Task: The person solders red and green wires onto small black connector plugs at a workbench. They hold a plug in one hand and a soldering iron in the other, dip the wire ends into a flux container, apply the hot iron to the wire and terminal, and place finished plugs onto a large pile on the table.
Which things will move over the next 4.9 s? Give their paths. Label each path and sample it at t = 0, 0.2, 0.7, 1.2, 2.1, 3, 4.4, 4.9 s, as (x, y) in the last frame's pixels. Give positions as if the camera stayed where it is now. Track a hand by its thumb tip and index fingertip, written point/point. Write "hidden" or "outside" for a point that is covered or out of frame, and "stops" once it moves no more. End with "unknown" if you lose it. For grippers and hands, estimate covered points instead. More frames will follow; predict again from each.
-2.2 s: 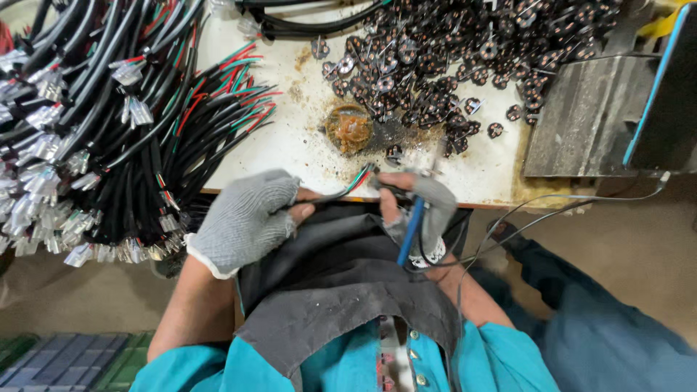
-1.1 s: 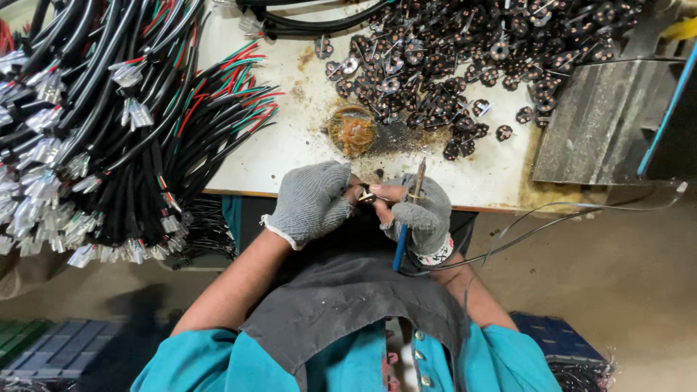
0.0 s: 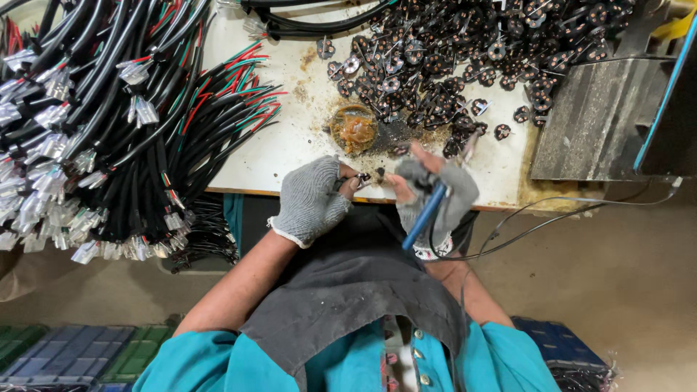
blue-handled soldering iron: (438, 196) (407, 214) (405, 212) (428, 205) (416, 192) (392, 175) (430, 205) (425, 205)
black cable with red and green wires: (325, 196) (330, 198) (330, 203) (310, 194) hidden hidden (333, 222) (340, 210)
round black connector plug: (363, 179) (366, 193) (361, 195) (323, 187) (366, 178) (365, 163) (370, 177) (370, 177)
round black connector plug: (399, 150) (403, 136) stops
left hand: (355, 184)/(350, 179) (361, 196)/(353, 188) (364, 209)/(362, 192) (333, 187)/(329, 183) (368, 190)/(360, 175) (362, 184)/(355, 168) (325, 251)/(321, 233) (358, 214)/(357, 197)
right hand: (384, 177)/(417, 180) (371, 193)/(380, 197) (371, 198)/(380, 201) (383, 203)/(395, 190) (386, 188)/(393, 185) (366, 171)/(375, 161) (381, 197)/(392, 194) (382, 198)/(384, 200)

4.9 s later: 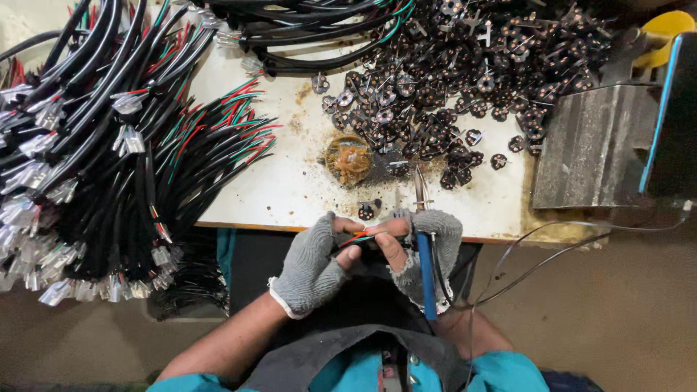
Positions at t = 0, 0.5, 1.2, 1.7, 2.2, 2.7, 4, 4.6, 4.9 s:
blue-handled soldering iron: (424, 240) (425, 235) (422, 232) (424, 224) (437, 230) (401, 222) (410, 264) stops
black cable with red and green wires: (335, 246) (336, 265) (332, 228) (333, 229) (297, 218) (296, 189) (338, 223) stops
left hand: (354, 251)/(353, 232) (357, 291)/(357, 265) (360, 229)/(352, 228) (363, 237)/(358, 226) (329, 204)/(307, 208) (329, 185)/(318, 182) (353, 221)/(349, 218) stops
right hand: (379, 233)/(381, 235) (377, 243)/(388, 233) (372, 226)/(376, 225) (372, 227)/(392, 219) (389, 219)/(406, 214) (359, 221)/(384, 212) (393, 257)/(391, 241) stops

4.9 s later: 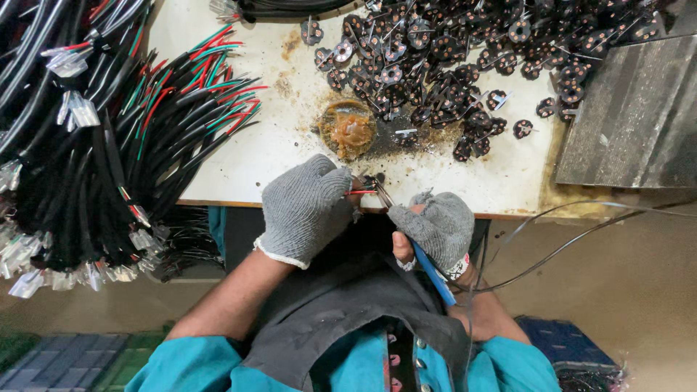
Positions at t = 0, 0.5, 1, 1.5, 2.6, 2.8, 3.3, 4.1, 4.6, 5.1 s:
blue-handled soldering iron: (413, 240) (405, 247) (404, 245) (406, 247) (434, 201) (430, 192) (423, 189) (433, 208) (432, 220) (443, 199)
black cable with red and green wires: (338, 194) (342, 197) (341, 194) (342, 195) (342, 193) (341, 193) (342, 194) (346, 215) (338, 213) (289, 131)
round black connector plug: (368, 182) (368, 182) (368, 182) (368, 182) (370, 181) (368, 181) (366, 181) (374, 186) (362, 172) (311, 90)
left hand: (356, 193)/(350, 189) (356, 201)/(347, 193) (359, 195)/(350, 189) (355, 198)/(350, 188) (359, 189)/(355, 185) (354, 194)/(354, 185) (354, 196)/(350, 188) (359, 222)/(357, 214) (368, 224)/(354, 216) (321, 135)/(306, 136)
right hand: (394, 230)/(391, 213) (384, 224)/(388, 234) (386, 226)/(392, 230) (386, 231)/(391, 234) (404, 197)/(420, 173) (393, 192)/(415, 172) (369, 193)/(378, 182) (379, 213)/(402, 198) (378, 214)/(389, 213) (396, 177)/(407, 176)

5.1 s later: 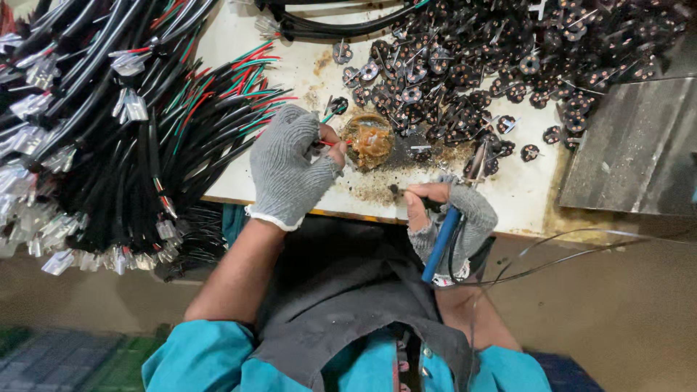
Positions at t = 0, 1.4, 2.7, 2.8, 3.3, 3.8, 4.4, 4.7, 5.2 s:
blue-handled soldering iron: (453, 215) (438, 230) (421, 246) (420, 258) (407, 262) (404, 257) (411, 261) stops
black cable with red and green wires: (314, 142) (355, 222) (350, 209) (350, 209) (354, 209) stops
round black connector plug: (339, 106) (406, 215) (373, 198) stops
left hand: (342, 148)/(329, 148) (369, 243)/(360, 231) (366, 202)/(356, 193) (365, 204)/(357, 195) (366, 208)/(357, 203) (369, 205)/(360, 197) stops
right hand: (410, 192)/(420, 191) (394, 216)/(405, 205) (389, 249)/(399, 213) (389, 249)/(398, 224) (390, 250)/(394, 251) (385, 238)/(396, 261) (391, 240)/(398, 250) (389, 245)/(398, 264) (392, 249)/(391, 252)

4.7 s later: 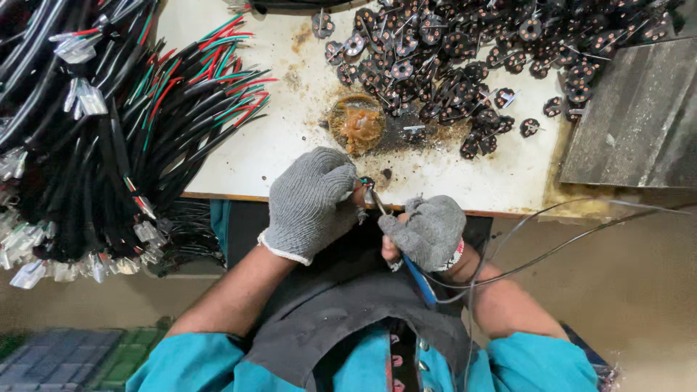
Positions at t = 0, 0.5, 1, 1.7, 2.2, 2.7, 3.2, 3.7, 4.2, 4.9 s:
blue-handled soldering iron: (401, 246) (403, 245) (448, 168) (457, 188) (430, 184) (409, 215) (406, 203) (411, 198) (419, 212) (442, 225)
black cable with red and green wires: (346, 195) (346, 194) (346, 196) (346, 194) (314, 214) hidden hidden hidden hidden hidden
black cable with red and green wires: hidden hidden hidden hidden hidden hidden (110, 140) (123, 118) (162, 188) (334, 223)
round black connector plug: (366, 183) (366, 182) (366, 184) (366, 183) (364, 200) hidden hidden hidden hidden hidden
round black connector plug: hidden hidden (423, 139) (417, 166) (407, 163) (402, 165) (384, 173) stops
left hand: (359, 193)/(349, 186) (361, 188)/(351, 182) (362, 190)/(351, 188) (359, 188)/(350, 183) (323, 222)/(317, 189) unknown
right hand: (383, 229)/(393, 248) (386, 233)/(386, 236) (424, 149)/(430, 137) (412, 167)/(435, 172) (405, 176)/(408, 168) (401, 195)/(394, 189) (393, 188)/(391, 184) (387, 181)/(391, 179) (387, 195)/(393, 183) (377, 220)/(379, 216)

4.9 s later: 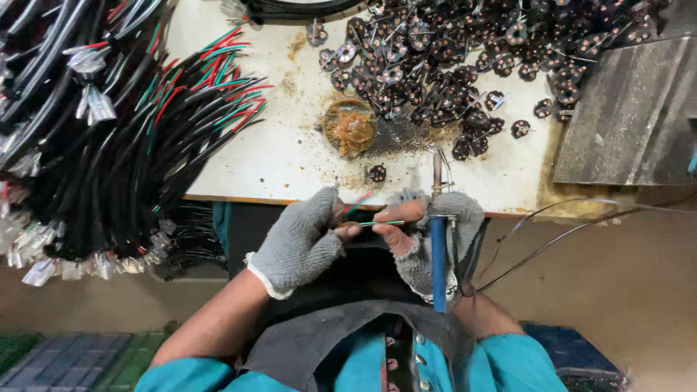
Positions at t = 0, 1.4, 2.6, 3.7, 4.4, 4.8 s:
blue-handled soldering iron: (438, 226) (439, 223) (434, 223) (397, 210) (414, 244) (412, 248)
black cable with red and green wires: (332, 225) (336, 220) (318, 228) (307, 193) (338, 200) (342, 200)
round black connector plug: (377, 173) (377, 173) (377, 173) (364, 184) stops
left hand: (354, 232)/(340, 222) (364, 226)/(359, 215) (351, 213)/(335, 212) (332, 194)/(317, 189) (354, 204)/(346, 185) (357, 204)/(348, 189)
right hand: (375, 222)/(376, 218) (380, 218)/(385, 213) (388, 213)/(390, 211) (362, 205)/(375, 185) (389, 238)/(392, 223) (387, 233)/(392, 224)

